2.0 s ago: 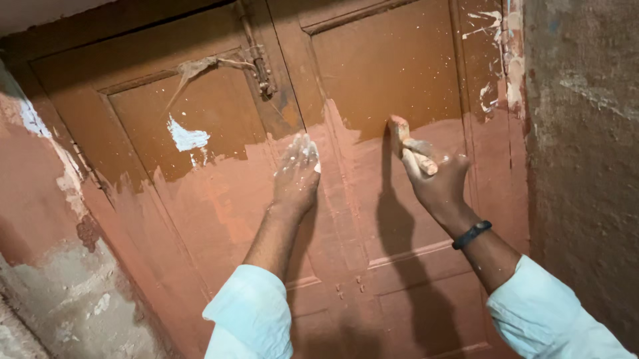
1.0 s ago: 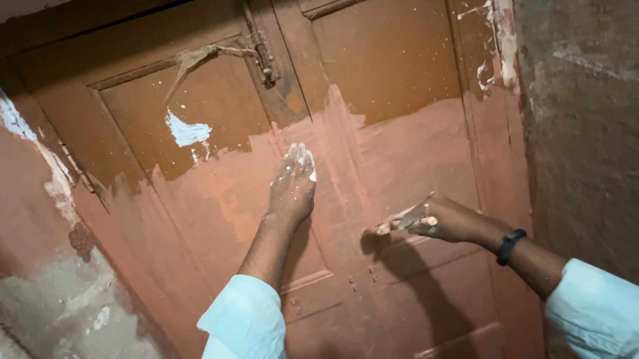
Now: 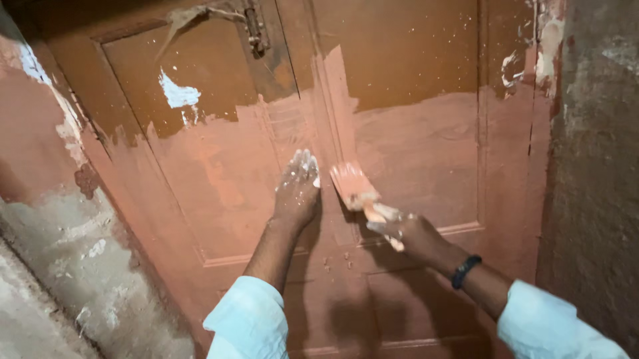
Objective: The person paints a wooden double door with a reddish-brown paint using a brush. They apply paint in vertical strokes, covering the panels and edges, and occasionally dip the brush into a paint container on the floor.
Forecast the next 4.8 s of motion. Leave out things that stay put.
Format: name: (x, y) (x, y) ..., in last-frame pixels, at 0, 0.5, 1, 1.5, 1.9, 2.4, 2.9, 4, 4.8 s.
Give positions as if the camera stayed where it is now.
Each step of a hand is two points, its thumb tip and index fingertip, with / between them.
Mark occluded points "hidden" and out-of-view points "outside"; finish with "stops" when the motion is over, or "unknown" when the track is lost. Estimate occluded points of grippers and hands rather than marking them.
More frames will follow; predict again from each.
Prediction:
wooden-handled paintbrush: (366, 204) (385, 276) (378, 207) (333, 147) (354, 257) (342, 128) (333, 181) (316, 149) (319, 166)
left hand: (309, 185)/(310, 158) (329, 257)/(330, 223) (310, 214)/(315, 182) (294, 181)/(289, 141) (297, 212)/(295, 169) (299, 199)/(299, 161) (294, 208)/(291, 165) (281, 181)/(287, 147) (269, 176)/(267, 145)
right hand: (376, 227)/(372, 215) (397, 296)/(378, 285) (399, 230)/(383, 222) (340, 171)/(328, 163) (367, 271)/(345, 263) (352, 145)/(344, 139) (341, 201)/(337, 202) (323, 169)/(321, 166) (331, 186)/(325, 179)

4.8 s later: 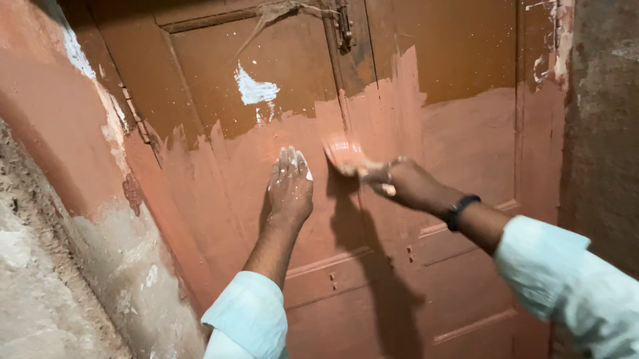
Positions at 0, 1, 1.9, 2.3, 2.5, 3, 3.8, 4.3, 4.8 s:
wooden-handled paintbrush: (359, 169) (353, 174) (380, 228) (393, 293) (389, 281) (361, 186) (350, 153) (285, 156) (324, 137)
left hand: (299, 186)/(296, 154) (289, 200)/(289, 167) (334, 268)/(326, 221) (332, 284)/(326, 237) (321, 275)/(320, 229) (311, 237)/(310, 194) (280, 210)/(268, 165) (299, 209)/(299, 184) (301, 224)/(298, 182)
right hand: (374, 187)/(366, 181) (369, 196)/(354, 192) (404, 256)/(384, 248) (421, 320)/(399, 306) (410, 301)/(396, 287) (383, 208)/(369, 199) (361, 177)/(357, 167) (293, 186)/(277, 180) (344, 167)/(327, 158)

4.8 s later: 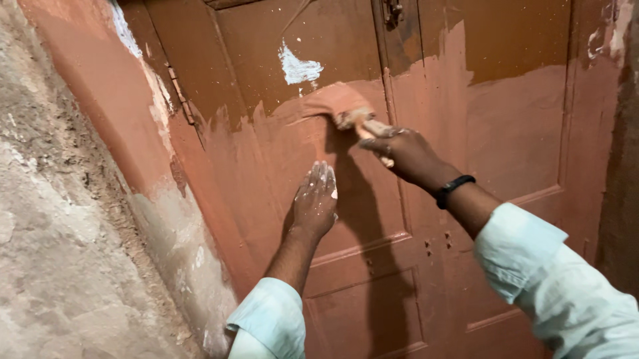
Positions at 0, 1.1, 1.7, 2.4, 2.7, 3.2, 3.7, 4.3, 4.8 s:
wooden-handled paintbrush: (357, 122) (272, 153) (286, 130) (287, 124) (287, 119) (319, 113) (424, 87) (341, 132) (243, 167)
left hand: (330, 211)/(327, 169) (317, 226)/(316, 193) (281, 230)/(272, 184) (274, 228)/(268, 185) (279, 224)/(275, 182) (283, 226)/(277, 181) (347, 203)/(345, 160) (345, 197)/(337, 166) (307, 238)/(305, 211)
right hand: (377, 153)/(360, 143) (287, 173)/(280, 166) (297, 137)/(292, 133) (297, 125)/(293, 120) (299, 121)/(293, 117) (327, 115)/(325, 111) (433, 89)/(429, 83) (338, 145)/(335, 133) (245, 181)/(240, 169)

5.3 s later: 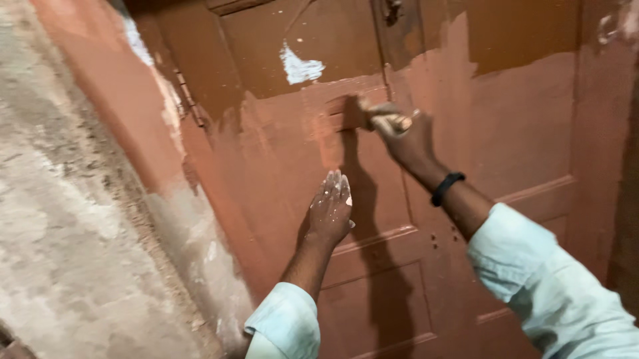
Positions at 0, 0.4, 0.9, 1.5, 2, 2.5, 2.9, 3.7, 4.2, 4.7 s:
wooden-handled paintbrush: (371, 115) (439, 74) (413, 165) (406, 88) (420, 212) (428, 270) (428, 257) (425, 269) (372, 276) (426, 259)
left hand: (352, 224)/(342, 176) (375, 216)/(370, 171) (376, 219)/(369, 170) (370, 214)/(361, 165) (387, 240)/(377, 194) (384, 287)/(374, 239) (367, 288)/(354, 241) (356, 298)/(333, 257) (349, 306)/(314, 272) (354, 310)/(319, 277)
right hand: (373, 118)/(372, 113) (444, 91)/(439, 82) (425, 184)/(407, 183) (417, 117)/(408, 112) (434, 241)/(419, 234) (447, 302)/(428, 290) (446, 298)/(434, 282) (430, 292)/(428, 280) (379, 297)/(377, 286) (426, 281)/(426, 272)

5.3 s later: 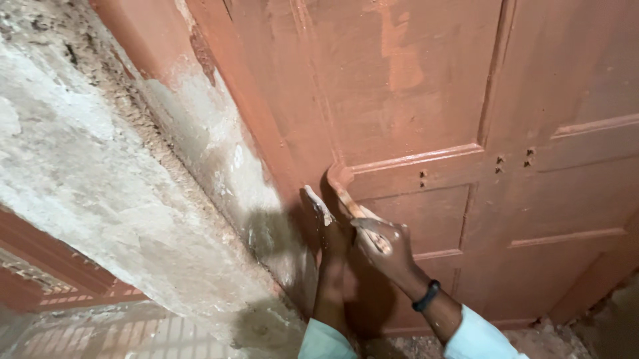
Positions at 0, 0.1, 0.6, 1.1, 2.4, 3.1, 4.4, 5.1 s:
wooden-handled paintbrush: (350, 204) (359, 211) (351, 152) (318, 12) (344, 16) (377, 66) (346, 70) (255, 14)
left hand: (363, 216)/(311, 196) (361, 217)/(308, 197) (333, 195)/(293, 159) (292, 137)/(262, 82) (266, 98)/(262, 39) (284, 100)/(281, 42) (274, 97)/(265, 52) (233, 85)/(209, 38)
right hand: (360, 234)/(354, 223) (372, 241)/(366, 229) (366, 170)/(357, 164) (348, 61)/(335, 53) (356, 50)/(351, 40) (402, 108)/(388, 100) (378, 105)/(354, 97) (286, 57)/(269, 60)

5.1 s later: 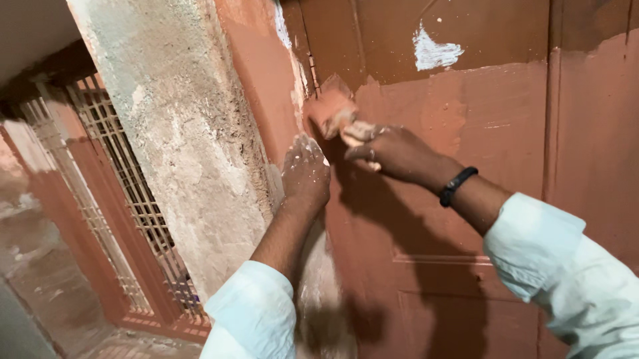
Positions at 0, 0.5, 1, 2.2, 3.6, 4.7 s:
wooden-handled paintbrush: (345, 128) (354, 121) (348, 94) (335, 77) (316, 95) (321, 46)
left hand: (319, 172)/(310, 139) (308, 173)/(303, 140) (301, 153)/(296, 123) (276, 142)/(272, 108) (292, 136)/(290, 103) (313, 133)/(310, 105)
right hand: (363, 157)/(350, 158) (366, 135)/(359, 131) (365, 90)/(357, 87) (350, 91)/(347, 81) (316, 100)/(314, 108) (325, 55)/(323, 47)

